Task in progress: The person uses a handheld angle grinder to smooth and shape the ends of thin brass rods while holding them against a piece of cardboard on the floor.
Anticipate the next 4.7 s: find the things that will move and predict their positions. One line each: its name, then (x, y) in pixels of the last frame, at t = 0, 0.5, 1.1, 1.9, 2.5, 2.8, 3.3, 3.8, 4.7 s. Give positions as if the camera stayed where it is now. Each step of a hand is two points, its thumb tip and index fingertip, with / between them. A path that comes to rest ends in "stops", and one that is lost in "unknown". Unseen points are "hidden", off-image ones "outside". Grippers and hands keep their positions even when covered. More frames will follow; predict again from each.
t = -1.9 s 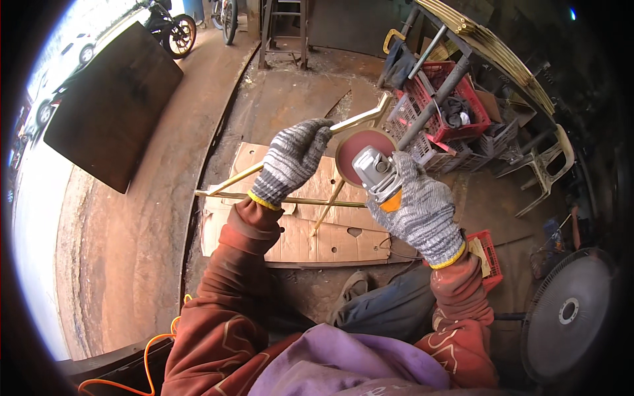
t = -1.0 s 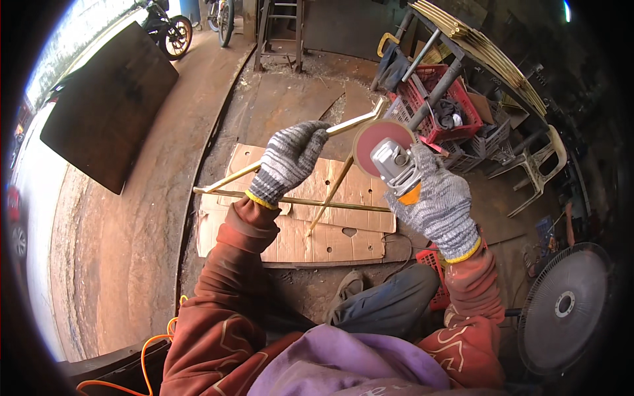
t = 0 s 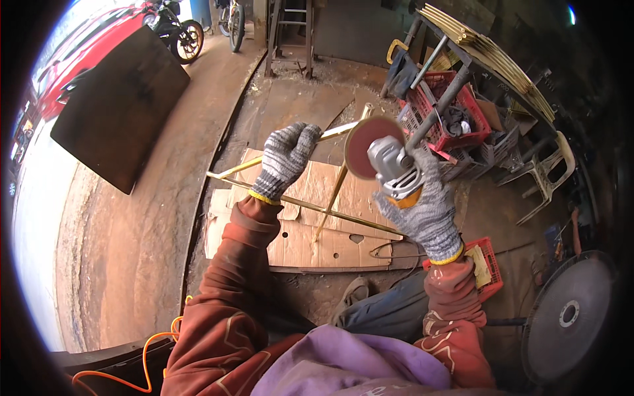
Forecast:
angle grinder with red disc: (391, 166) (376, 179) (389, 160) (378, 164) (441, 235) (445, 240) (453, 248) (434, 238) (375, 194)
crossed brass rod frame: (335, 192) (333, 197) (337, 189) (337, 191) (309, 169) (325, 170) (334, 176) (346, 187) (334, 200)
left hand: (313, 133)/(318, 135) (316, 131)/(320, 134) (319, 131)/(321, 135) (326, 131)/(329, 135) (279, 118)/(285, 116) (298, 122)/(305, 112) (320, 117)/(324, 115) (337, 109)/(341, 127) (332, 113)/(337, 134)
right hand: (379, 197)/(407, 155) (370, 203)/(394, 160) (379, 191)/(405, 146) (374, 192)/(399, 144) (464, 216)/(441, 214) (465, 224)/(449, 221) (472, 231)/(457, 230) (433, 224)/(454, 207) (364, 220)/(393, 178)

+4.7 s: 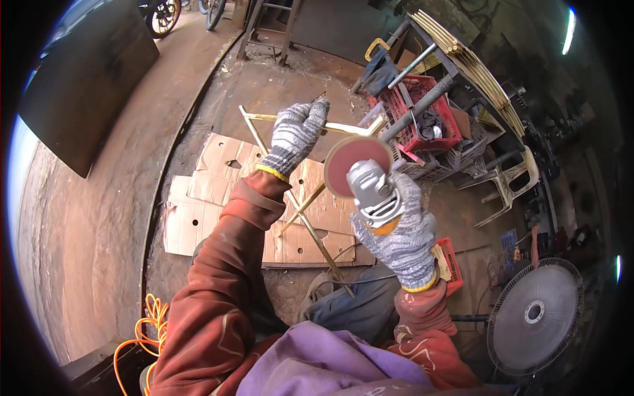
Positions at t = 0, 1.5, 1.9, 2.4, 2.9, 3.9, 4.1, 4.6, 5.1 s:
angle grinder with red disc: (371, 191) (381, 177) (374, 189) (384, 185) (362, 207) (374, 191) (370, 191) (369, 181) (376, 178)
left hand: (323, 102)/(321, 125) (336, 107)/(328, 119) (334, 108)/(326, 122) (326, 110)/(319, 123) (321, 107)/(318, 119) (320, 105)/(315, 128) (321, 108)/(314, 129) stops
right hand: (357, 217)/(393, 176) (369, 209)/(405, 160) (369, 214)/(404, 165) (368, 218)/(406, 168) (358, 230)/(389, 185) (361, 223)/(394, 177) (362, 217)/(393, 172) (359, 210)/(393, 163) (360, 209)/(396, 164)

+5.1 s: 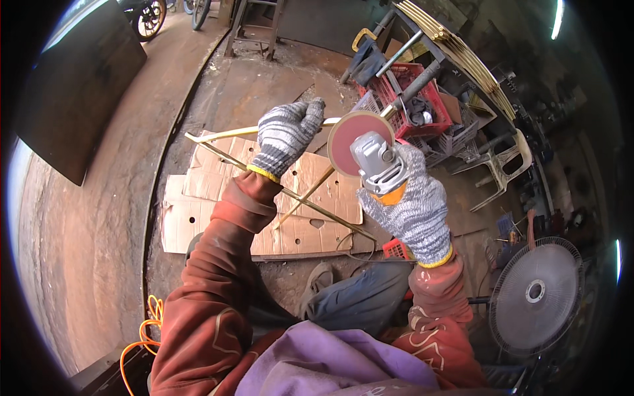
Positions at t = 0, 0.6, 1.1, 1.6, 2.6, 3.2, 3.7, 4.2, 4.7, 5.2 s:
angle grinder with red disc: (377, 163) (432, 233) (423, 266) (407, 253) (374, 173) (391, 147) (373, 161) (387, 141) (431, 194) (431, 196)
crossed brass rod frame: (317, 184) (300, 174) (303, 183) (305, 186) (310, 184) (306, 181) (309, 180) (308, 179) (309, 158) (368, 163)
left hand: (322, 103)/(313, 123) (329, 120)/(311, 96) (331, 142)/(323, 95) (340, 148)/(332, 97) (345, 152)/(331, 97) (342, 149)/(332, 101) (347, 157)/(336, 99) (342, 149)/(337, 99) (343, 125)/(352, 104) (372, 147)/(367, 152)
right hand: (364, 194)/(395, 149) (422, 231)/(449, 198) (445, 254)/(424, 242) (418, 248)/(405, 232) (367, 198)/(395, 150) (374, 181)/(406, 135) (368, 188)/(394, 138) (374, 176)/(406, 129) (418, 220)/(444, 186) (419, 230)/(446, 182)

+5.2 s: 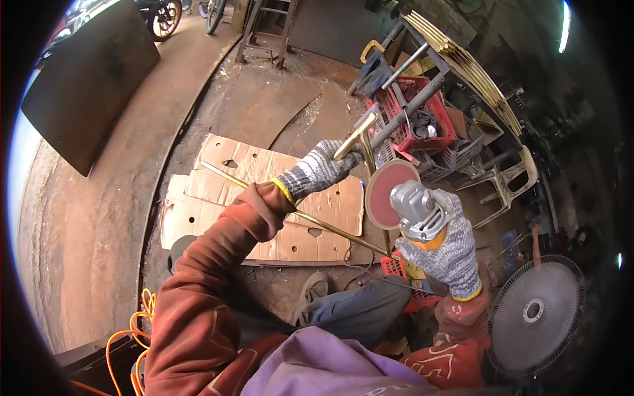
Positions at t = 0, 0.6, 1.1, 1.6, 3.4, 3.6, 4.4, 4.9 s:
angle grinder with red disc: (415, 210) (408, 191) (385, 193) (407, 176) (377, 173) (364, 192) (382, 190) (379, 175)
crossed brass rod frame: (357, 173) (339, 220) (336, 213) (329, 213) (302, 201) (303, 205) (290, 199) (294, 198)
left hand: (362, 157)/(357, 162) (372, 179)/(378, 163) (367, 179)/(368, 166) (365, 167)/(364, 162) (357, 176)/(349, 182) (358, 182)/(351, 186) (330, 178)/(322, 182) (340, 172)/(330, 180)
right hand: (401, 244)/(432, 195) (393, 224)/(425, 179) (378, 222)/(407, 173) (393, 209)/(422, 166) (375, 216)/(397, 158) (364, 222)/(387, 167) (385, 228)/(398, 170) (379, 215)/(399, 155)

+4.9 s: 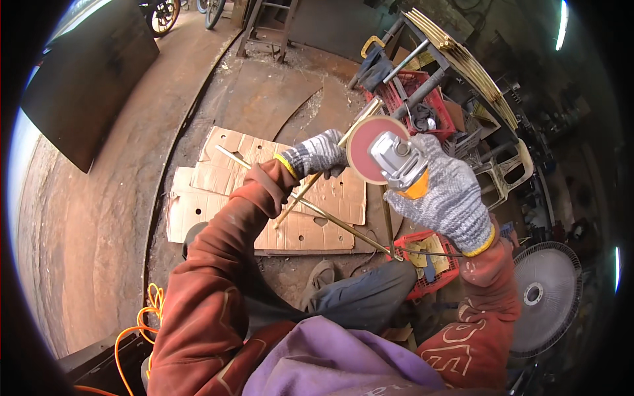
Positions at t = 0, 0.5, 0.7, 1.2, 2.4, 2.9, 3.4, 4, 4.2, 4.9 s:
angle grinder with red disc: (395, 160) (373, 163) (371, 151) (372, 173) (414, 255) (425, 259) (412, 244) (423, 232) (417, 252) (427, 246)
crossed brass rod frame: (309, 185) (321, 199) (319, 195) (336, 195) (322, 172) (301, 152) (283, 152) (301, 187) (330, 174) (265, 195)
left hand: (353, 160)/(343, 168) (349, 159)/(347, 154) (350, 154)/(348, 154) (350, 163)/(348, 160) (330, 158)/(329, 171) (286, 129)/(290, 144) (282, 131)/(275, 131) (304, 150)/(297, 109) (334, 140)/(336, 132) (240, 134)/(246, 137)
right hand: (395, 198)/(413, 143) (373, 193)/(390, 142) (369, 183)/(390, 139) (370, 201)/(392, 154) (439, 249)/(409, 240) (439, 250)/(422, 247) (420, 230)/(402, 222) (405, 219)/(384, 206) (417, 224)/(396, 209) (452, 230)/(435, 221)

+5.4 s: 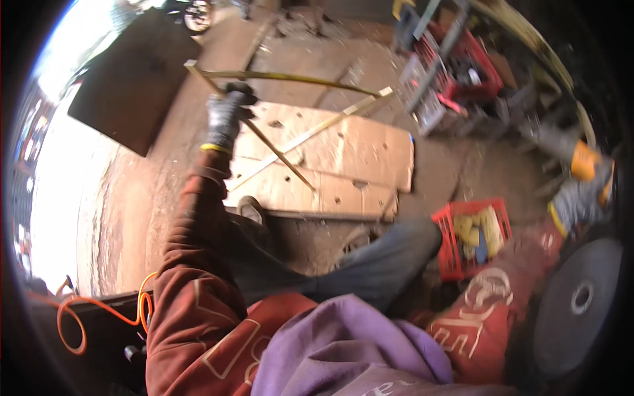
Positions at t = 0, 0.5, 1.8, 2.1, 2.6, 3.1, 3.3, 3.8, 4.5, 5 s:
angle grinder with red disc: (582, 160) (515, 178) (383, 117) (332, 106) (328, 90) (326, 101) (326, 89) (329, 99) (335, 84) (354, 97)
crossed brass rod frame: (269, 143) (285, 126) (300, 126) (294, 126) (297, 127) (301, 130) (301, 128) (303, 130) (306, 129) (311, 131)
left hand: (249, 90)/(249, 84) (294, 70)/(307, 62) (314, 97)/(284, 48) (306, 101)/(281, 51) (310, 106)/(287, 51) (315, 106)/(288, 51) (316, 107)/(290, 51) (319, 103)/(291, 48) (325, 102)/(289, 50) (321, 101)/(292, 55)
right hand: (583, 174)/(596, 174) (500, 194)/(536, 165) (372, 152)/(395, 103) (328, 136)/(347, 90) (321, 122)/(340, 82) (324, 124)/(341, 80) (323, 120)/(339, 74) (328, 123)/(343, 79) (330, 113)/(348, 69) (349, 126)/(369, 82)

